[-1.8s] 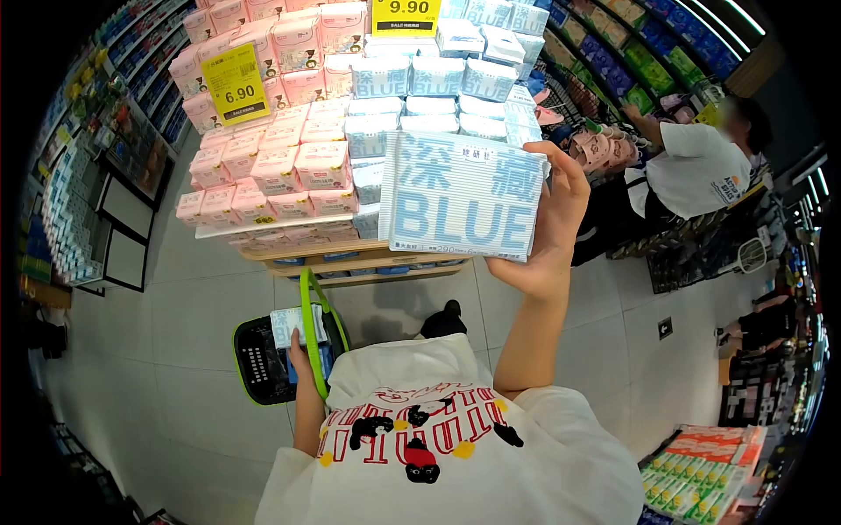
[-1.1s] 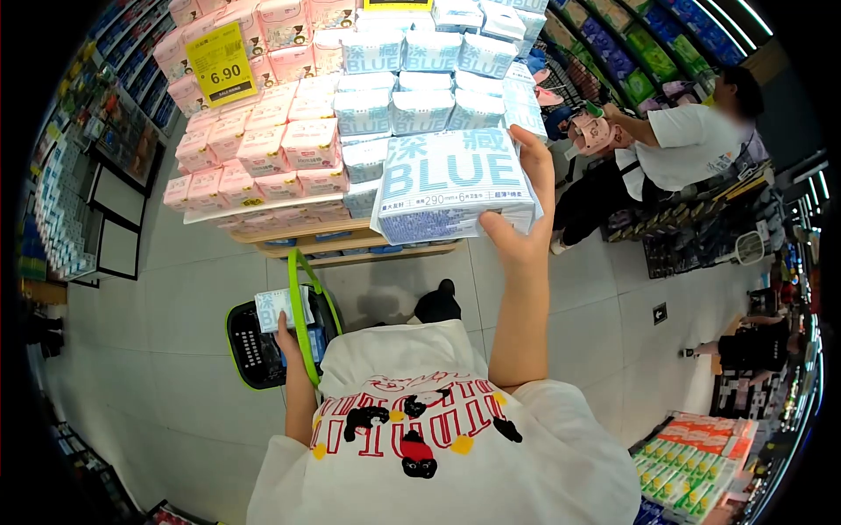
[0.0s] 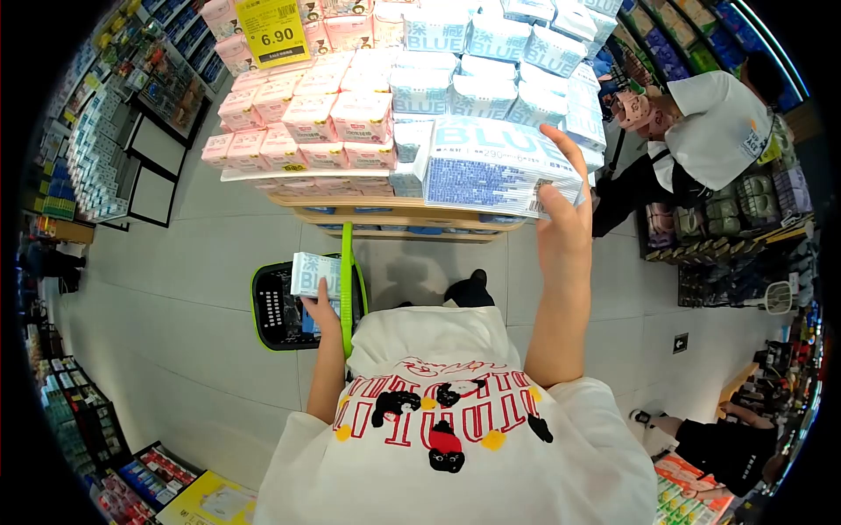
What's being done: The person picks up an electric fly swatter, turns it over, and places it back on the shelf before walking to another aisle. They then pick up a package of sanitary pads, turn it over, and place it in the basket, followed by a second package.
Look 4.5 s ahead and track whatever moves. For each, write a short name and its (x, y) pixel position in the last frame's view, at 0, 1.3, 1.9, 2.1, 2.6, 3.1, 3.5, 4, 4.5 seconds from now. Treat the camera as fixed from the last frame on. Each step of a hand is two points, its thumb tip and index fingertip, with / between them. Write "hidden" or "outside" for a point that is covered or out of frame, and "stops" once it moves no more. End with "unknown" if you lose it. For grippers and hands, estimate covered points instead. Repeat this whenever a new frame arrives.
light blue sanitary pad package: (499, 168) (502, 220) (470, 210) (473, 213) (466, 236) (420, 247) (388, 247) (354, 245) (386, 235)
light blue sanitary pad package: (315, 276) (314, 297) (318, 283) (313, 273) (321, 245) (326, 232) (333, 235) (312, 237) (319, 236)
left hand: (322, 277)/(309, 273) (328, 307)/(312, 299) (330, 293)/(311, 283) (320, 281)/(299, 270) (320, 255)/(264, 237) (345, 251)/(284, 232) (349, 255)/(294, 229) (332, 257)/(281, 233) (330, 254)/(281, 229)
right hand: (542, 185)/(548, 129) (550, 247)/(562, 180) (479, 262)/(545, 141) (471, 263)/(537, 144) (476, 293)/(544, 171) (419, 301)/(482, 180) (365, 288)/(431, 189) (353, 289)/(392, 180) (389, 273)/(429, 163)

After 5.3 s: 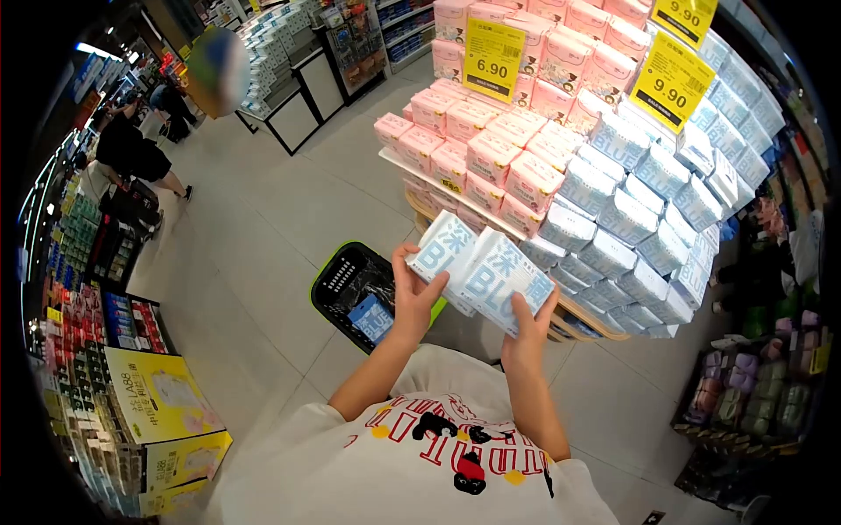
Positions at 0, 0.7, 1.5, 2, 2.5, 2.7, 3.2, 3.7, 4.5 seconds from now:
light blue sanitary pad package: (506, 281) (479, 299) (590, 332) (650, 311) (706, 258) (711, 241) (691, 232) (689, 231) (697, 232)
light blue sanitary pad package: (444, 252) (447, 279) (598, 303) (660, 283) (713, 231) (718, 216) (701, 210) stops
left hand: (449, 275)/(423, 246) (442, 286)/(439, 278) (585, 323)/(570, 288) (644, 319)/(632, 259) (699, 275)/(706, 200) (704, 256)/(711, 187) (681, 244)/(679, 207) (562, 331)/(561, 314) (483, 374)/(472, 373)
right hand: (509, 295)/(540, 270) (498, 303)/(500, 274) (599, 337)/(612, 290) (651, 331)/(662, 283) (696, 277)/(728, 240) (704, 258)/(732, 227) (690, 247)/(709, 236) (682, 248)/(708, 238) (604, 343)/(609, 323)

